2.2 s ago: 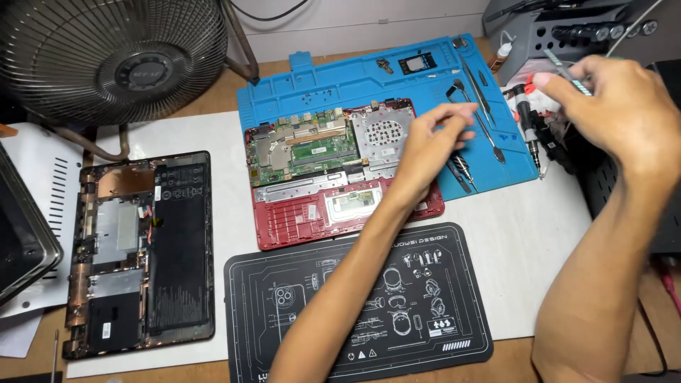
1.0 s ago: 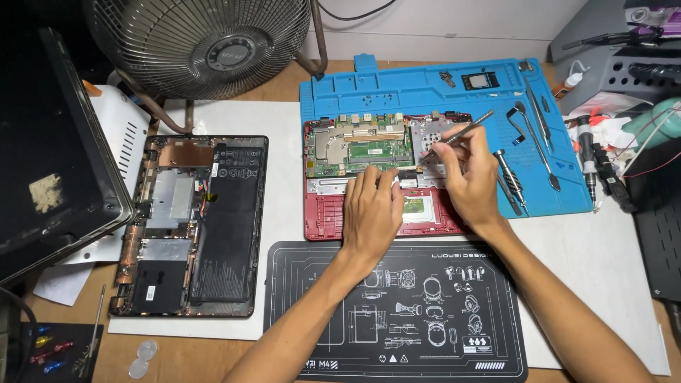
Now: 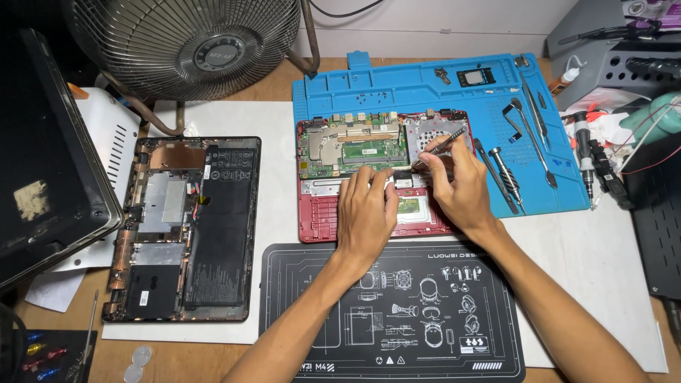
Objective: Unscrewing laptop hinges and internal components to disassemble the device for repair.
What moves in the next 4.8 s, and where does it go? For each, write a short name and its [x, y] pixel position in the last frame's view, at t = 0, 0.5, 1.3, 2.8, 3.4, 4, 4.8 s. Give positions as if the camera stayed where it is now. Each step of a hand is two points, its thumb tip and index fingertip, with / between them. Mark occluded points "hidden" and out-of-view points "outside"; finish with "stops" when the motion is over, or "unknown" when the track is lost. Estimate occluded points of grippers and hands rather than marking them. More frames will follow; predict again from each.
metal tweezers: [439, 148] [440, 148] [442, 148] [454, 159] [445, 170] [441, 170] [436, 174]
right hand: [426, 154]/[430, 150] [426, 153]/[432, 150] [428, 152]/[431, 150] [459, 164]/[440, 157] [448, 168]/[442, 171] [445, 169]/[441, 171] [436, 172]/[433, 173]

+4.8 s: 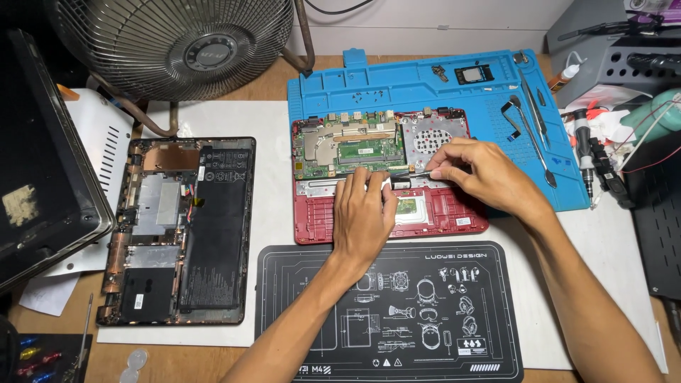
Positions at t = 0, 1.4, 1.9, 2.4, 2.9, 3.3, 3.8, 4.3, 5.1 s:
red laptop chassis with motherboard: [385, 174] [385, 174] [385, 174] [385, 174] [383, 175] [384, 176] [380, 187] [380, 188] [382, 213]
metal tweezers: [433, 173] [505, 141] [494, 151] hidden hidden hidden hidden hidden hidden
left hand: [383, 188]/[387, 178] [383, 191]/[390, 182] [379, 192]/[387, 186] [360, 163]/[366, 158] [295, 117]/[295, 111] [309, 114]/[300, 120] [290, 112]/[292, 136] [291, 96]/[272, 132] [313, 117]/[285, 147]
right hand: [432, 171]/[429, 172] [506, 144]/[505, 133] [490, 137]/[490, 132] [474, 142]/[465, 131] [468, 145]/[468, 133] [463, 142]/[467, 135] [455, 142]/[462, 131] [459, 146]/[467, 99] [451, 170]/[451, 151]

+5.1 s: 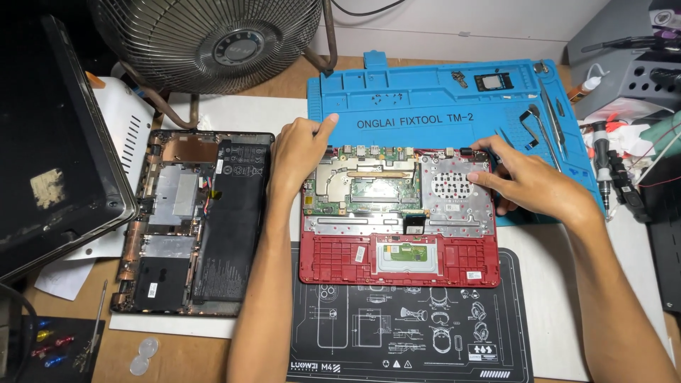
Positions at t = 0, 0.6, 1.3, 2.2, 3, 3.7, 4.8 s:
left hand: [335, 116]/[306, 145] [332, 123]/[301, 149] [428, 164]/[426, 165] [422, 168]/[427, 167] [419, 168]/[425, 168] [418, 165]/[427, 163] [414, 159]/[419, 153]
right hand: [472, 175]/[471, 156] [465, 180]/[467, 159] [456, 157]/[451, 141] [454, 170]/[449, 147] [451, 170]/[452, 152] [482, 139]/[475, 145] [501, 87]/[490, 89]

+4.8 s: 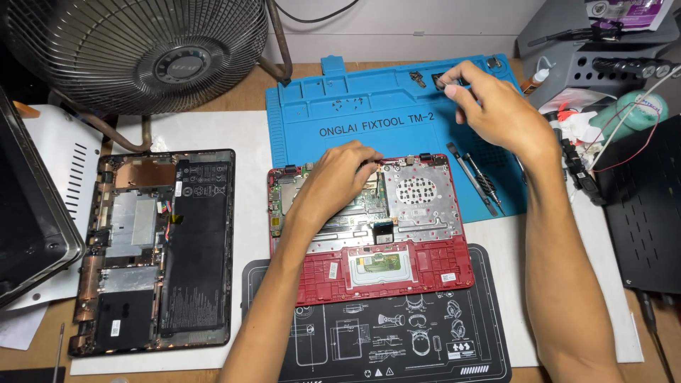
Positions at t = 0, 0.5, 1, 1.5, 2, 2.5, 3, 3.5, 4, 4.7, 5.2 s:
metal tweezers: [487, 183] [487, 183] [487, 183] [487, 183] [487, 183] [487, 183] [487, 183] [487, 183] [487, 183] [487, 183] [485, 155]
slim patterned metal pick: hidden [487, 55] [420, 111] [415, 116] [412, 119] [410, 118] [412, 117] [408, 104] [345, 143] [457, 123] [472, 134]
left hand: [376, 165]/[381, 159] [374, 165]/[379, 159] [379, 169]/[381, 159] [377, 171]/[381, 160] [376, 171]/[381, 161] [376, 170]/[381, 159] [376, 171]/[382, 159] [325, 156]/[333, 143] [276, 169]/[280, 172] [353, 173]/[353, 161] [369, 168]/[350, 161]
right hand: [452, 88]/[444, 90] [458, 84]/[432, 73] [404, 137]/[400, 137] [401, 150]/[403, 138] [401, 151]/[402, 140] [400, 149]/[401, 143] [399, 145]/[402, 140] [396, 126]/[395, 110] [315, 155]/[317, 147] [460, 134]/[463, 131] [490, 125]/[479, 135]

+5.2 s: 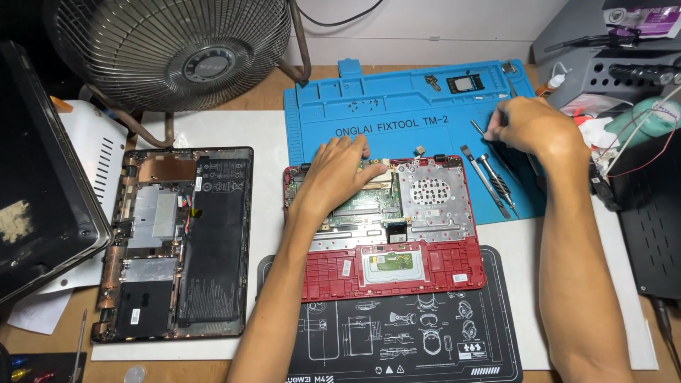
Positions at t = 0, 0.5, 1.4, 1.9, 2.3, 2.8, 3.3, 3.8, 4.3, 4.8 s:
red laptop chassis with motherboard: [380, 224] [378, 233] [374, 183] [398, 135] [393, 148] [373, 162] [371, 172] stops
flat dark pry tool: [484, 182] [472, 143] [484, 102] [494, 95] [479, 90] [438, 101] [426, 110] [426, 129] [426, 154] [411, 229]
left hand: [384, 168]/[365, 162] [384, 165]/[359, 174] [322, 123]/[312, 143] [316, 106]/[310, 136] [328, 131]/[316, 154] [319, 170]/[314, 191] [321, 168]/[306, 196] [319, 165]/[302, 194] [346, 164]/[329, 176] [345, 237]/[345, 238]
right hand: [505, 129]/[493, 139] [472, 154]/[474, 159] [466, 110]/[489, 128] [481, 108]/[448, 81] [451, 97]/[458, 99] [407, 104]/[407, 107] [401, 112]/[396, 117] [440, 86]/[436, 113] [437, 138]/[438, 142] [432, 234]/[418, 220]

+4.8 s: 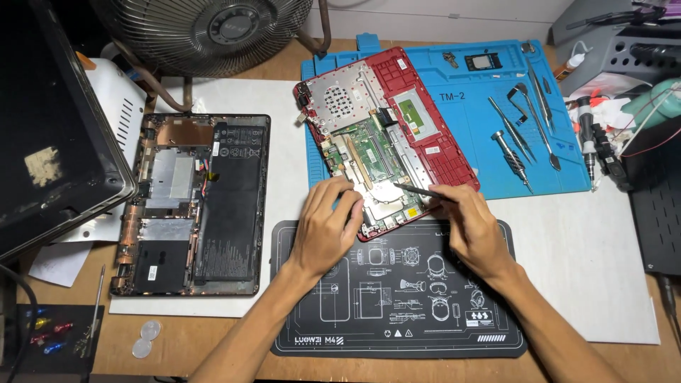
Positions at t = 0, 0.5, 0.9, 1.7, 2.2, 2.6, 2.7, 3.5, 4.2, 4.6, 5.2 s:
flat dark pry tool: [428, 193] [422, 215] [422, 219] [420, 220] [411, 228] [408, 229] [408, 230] [409, 237] [409, 236] [407, 231] [408, 229]
left hand: [360, 201]/[360, 203] [362, 210]/[365, 209] [365, 220]/[369, 214] [368, 225]/[371, 213] [368, 225]/[372, 214] [371, 225]/[371, 212] [373, 227]/[371, 213] [378, 227]/[372, 213] stops
right hand: [445, 204]/[432, 189] [429, 225]/[412, 217] [434, 222]/[412, 217] [434, 225]/[411, 219] [433, 233]/[408, 224] [436, 242]/[407, 218] [433, 243]/[409, 220] [420, 243]/[411, 226] [427, 244]/[409, 225] stops

